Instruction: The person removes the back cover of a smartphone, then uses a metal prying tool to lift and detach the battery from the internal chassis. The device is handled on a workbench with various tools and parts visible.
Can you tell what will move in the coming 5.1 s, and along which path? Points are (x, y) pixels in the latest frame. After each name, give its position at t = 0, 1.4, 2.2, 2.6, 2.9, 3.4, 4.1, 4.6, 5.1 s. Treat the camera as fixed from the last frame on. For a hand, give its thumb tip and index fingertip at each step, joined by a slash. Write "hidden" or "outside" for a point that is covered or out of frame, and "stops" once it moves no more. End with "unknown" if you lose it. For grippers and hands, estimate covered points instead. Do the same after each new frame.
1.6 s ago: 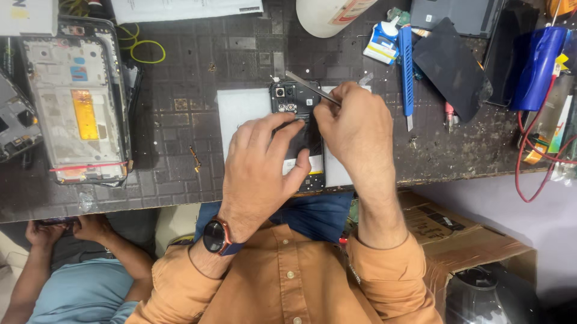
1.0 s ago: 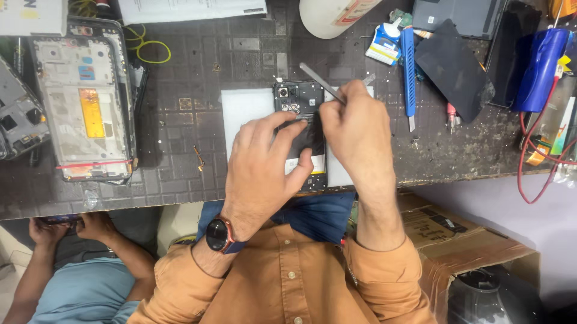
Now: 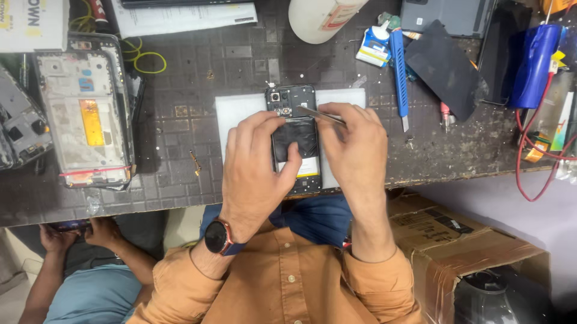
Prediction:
metal tweezers: (332, 118) (327, 110) (353, 125) (343, 139) (312, 149) stops
left hand: (292, 147)/(278, 118) (293, 146)/(279, 118) (293, 147)/(278, 118) (278, 132)/(262, 103) (263, 104)/(256, 93) (266, 94)/(261, 98) (260, 91)/(257, 93) (216, 69)/(231, 77) (265, 87)/(263, 86)
right hand: (324, 116)/(324, 105) (322, 112)/(328, 106) (354, 137)/(350, 141) (332, 144)/(337, 143) (285, 169)/(315, 128) stops

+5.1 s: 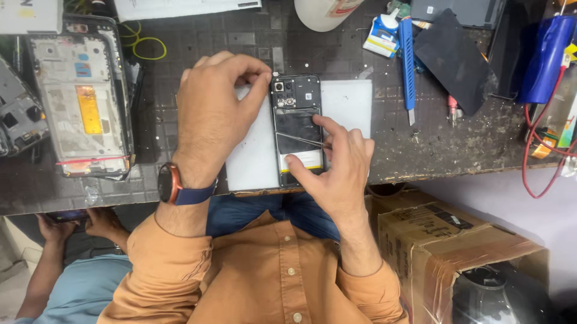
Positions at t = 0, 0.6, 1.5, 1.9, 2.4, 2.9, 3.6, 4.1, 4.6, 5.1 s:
black smartphone without back cover: (298, 131) (299, 130) (297, 129) (294, 126) (291, 153) (327, 195) (294, 189) (272, 172) (267, 146) (271, 142)
metal tweezers: (314, 143) (314, 144) (314, 132) (319, 130) (332, 167) (308, 212) (274, 278) (300, 305) (354, 240) (396, 165)
left hand: (267, 76)/(264, 75) (267, 78)/(262, 78) (249, 126)/(243, 118) (245, 127)/(235, 118) (246, 131)/(237, 110) (281, 156)/(269, 134) (233, 204)/(331, 183) (191, 145)/(297, 163) (203, 106)/(300, 136) (224, 94)/(302, 132)
right hand: (287, 159)/(317, 119) (288, 159)/(317, 119) (272, 167)/(329, 132) (284, 159)/(322, 138) (303, 176)/(309, 162) (333, 214)/(346, 201) (294, 236)/(293, 225) (290, 258)/(295, 261) (352, 201)/(359, 201) (414, 161)/(432, 155)

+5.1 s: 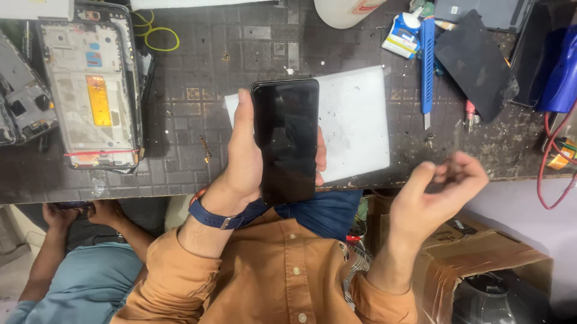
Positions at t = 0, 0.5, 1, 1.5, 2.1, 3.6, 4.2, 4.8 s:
metal tweezers: (413, 167) (448, 108) (440, 108) stops
right hand: (430, 164)/(450, 159) (448, 149)/(461, 131) (441, 138)/(446, 133) (439, 137)/(446, 133) (435, 134)/(444, 132) stops

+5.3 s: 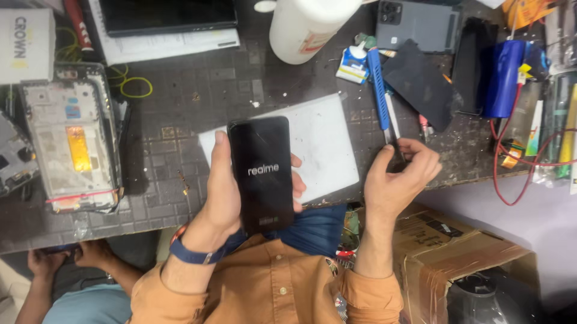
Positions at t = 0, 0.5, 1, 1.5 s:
black smartphone without back cover: (261, 174) (293, 179) (288, 176) (287, 179)
metal tweezers: (395, 126) (395, 130) (401, 136) (401, 136)
left hand: (215, 131)/(291, 147) (328, 199)/(293, 147) (327, 200)/(304, 144) (323, 202)/(300, 149)
right hand: (388, 149)/(398, 147) (387, 151)/(403, 145) (542, 7)/outside outside

